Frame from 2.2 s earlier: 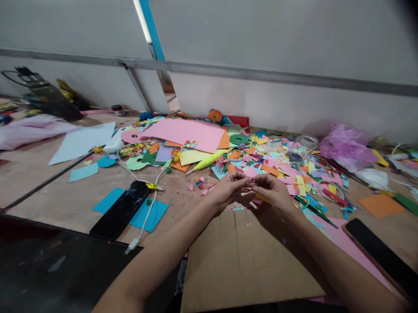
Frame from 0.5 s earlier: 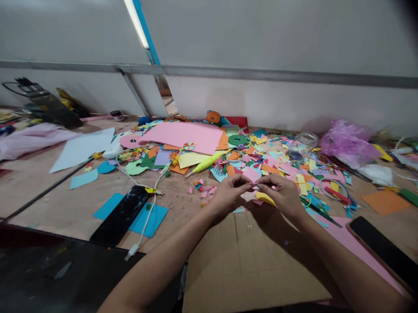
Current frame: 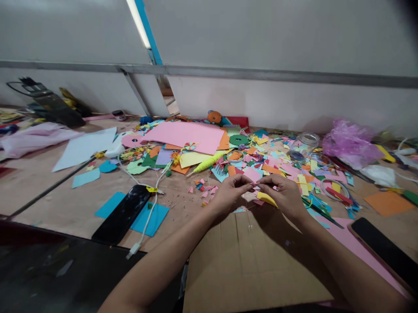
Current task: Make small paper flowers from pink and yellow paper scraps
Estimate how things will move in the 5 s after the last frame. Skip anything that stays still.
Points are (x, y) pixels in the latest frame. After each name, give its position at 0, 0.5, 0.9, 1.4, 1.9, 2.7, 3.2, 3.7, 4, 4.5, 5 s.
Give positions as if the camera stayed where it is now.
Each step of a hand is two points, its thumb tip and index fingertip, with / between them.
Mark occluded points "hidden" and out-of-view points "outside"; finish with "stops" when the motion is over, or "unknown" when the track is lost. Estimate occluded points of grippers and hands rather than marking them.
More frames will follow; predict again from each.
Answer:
small pink paper flower: (255, 187) (255, 186) (255, 187) (256, 187) (255, 187) (255, 186) (254, 187) (254, 185) (242, 169) (198, 145) (206, 147)
bunch of small folded paper pieces: (204, 189) (204, 189) (204, 189) (204, 189) (204, 189) (204, 189) (204, 189) (204, 189) (204, 189) (192, 194) (217, 196)
left hand: (259, 185)/(254, 186) (257, 186)/(253, 186) (257, 187)/(254, 187) (258, 185)/(255, 185) (257, 187)/(255, 187) (257, 183)/(253, 183) (256, 184)/(253, 184) (255, 183)/(253, 184) (244, 169)/(241, 171) (196, 143)/(196, 146) (205, 147)/(205, 149)
right hand: (259, 184)/(257, 186) (258, 185)/(256, 186) (257, 185)/(256, 188) (259, 184)/(258, 187) (257, 186)/(257, 189) (257, 184)/(258, 188) (256, 184)/(257, 188) (257, 183)/(257, 188) (256, 182)/(253, 181) (198, 207)/(195, 196) (231, 195)/(225, 196)

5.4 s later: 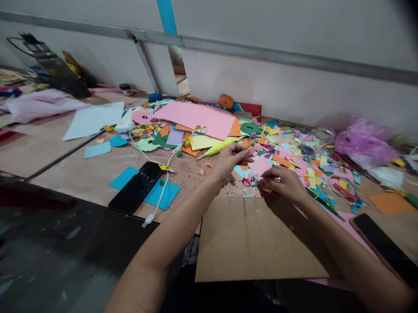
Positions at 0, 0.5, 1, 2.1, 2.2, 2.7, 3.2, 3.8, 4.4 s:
small pink paper flower: (251, 151) (256, 163) (260, 174) (267, 179) stops
small metal thread snips: hidden hidden hidden hidden hidden (295, 177) (287, 179) (312, 174) (319, 169)
left hand: (253, 149)/(248, 151) (260, 163)/(259, 157) (260, 171)/(264, 170) (264, 177)/(268, 179) (266, 178)/(268, 179) (269, 173)/(264, 175) stops
right hand: (264, 178)/(261, 179) (261, 180)/(262, 182) (271, 175)/(272, 176) (271, 177)/(271, 180) (272, 176)/(272, 181) (288, 172)/(287, 175) (289, 184)/(287, 184) (304, 175)/(306, 172) (296, 184)/(296, 179)

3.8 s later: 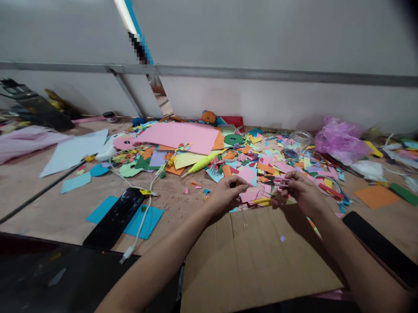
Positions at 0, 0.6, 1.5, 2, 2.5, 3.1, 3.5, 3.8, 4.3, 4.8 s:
small metal thread snips: (281, 183) (279, 180) (264, 189) (261, 191) stops
left hand: (250, 186)/(247, 187) (251, 187)/(249, 188) (253, 191)/(251, 191) (253, 191)/(251, 192) (254, 191)/(252, 192) (254, 191)/(252, 193) (253, 193)/(252, 194) stops
right hand: (284, 181)/(287, 178) (275, 192)/(275, 187) (267, 191)/(261, 193) (264, 194)/(260, 194) stops

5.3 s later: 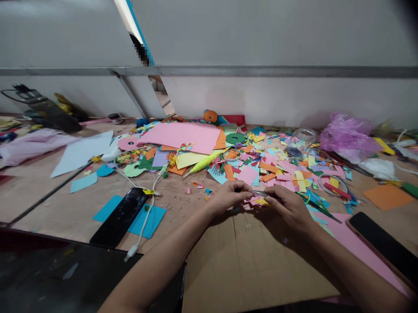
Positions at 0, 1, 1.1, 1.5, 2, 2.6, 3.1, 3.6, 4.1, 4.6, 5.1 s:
small metal thread snips: (262, 195) (273, 189) (276, 192) hidden hidden hidden hidden hidden hidden hidden hidden
left hand: (256, 196)/(252, 196) (255, 190)/(253, 190) (255, 191)/(253, 191) (255, 189)/(254, 185) (256, 191)/(249, 187) (258, 192)/(252, 189) (258, 193)/(252, 191) (259, 192)/(252, 191) (258, 192)/(251, 191) (257, 189)/(253, 191) (258, 188)/(253, 189)
right hand: (266, 197)/(262, 196) (267, 189)/(262, 185) (263, 190)/(259, 188) (260, 186)/(257, 184) (265, 187)/(263, 185) (262, 192)/(260, 192) stops

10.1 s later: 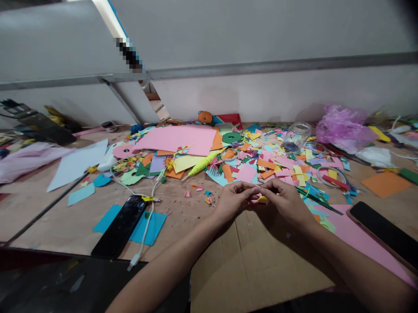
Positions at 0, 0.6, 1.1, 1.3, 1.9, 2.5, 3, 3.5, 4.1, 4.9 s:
small pink paper flower: (259, 189) (256, 189) (256, 189) (256, 190) (232, 170) (242, 179) (251, 185) stops
left hand: (260, 188)/(257, 189) (259, 187)/(255, 187) (260, 186)/(254, 187) (260, 187)/(253, 188) (233, 167)/(229, 166) (242, 180)/(247, 179) (252, 185)/(251, 189) (254, 183)/(254, 185) (250, 182)/(247, 181) (252, 186)/(251, 184)
right hand: (260, 187)/(262, 195) (260, 187)/(260, 194) (259, 187)/(260, 194) (258, 188)/(259, 196) (242, 195)/(241, 195) (253, 183)/(251, 188) (256, 183)/(254, 186) (256, 181)/(258, 183) (257, 182)/(257, 181) (258, 183)/(256, 186)

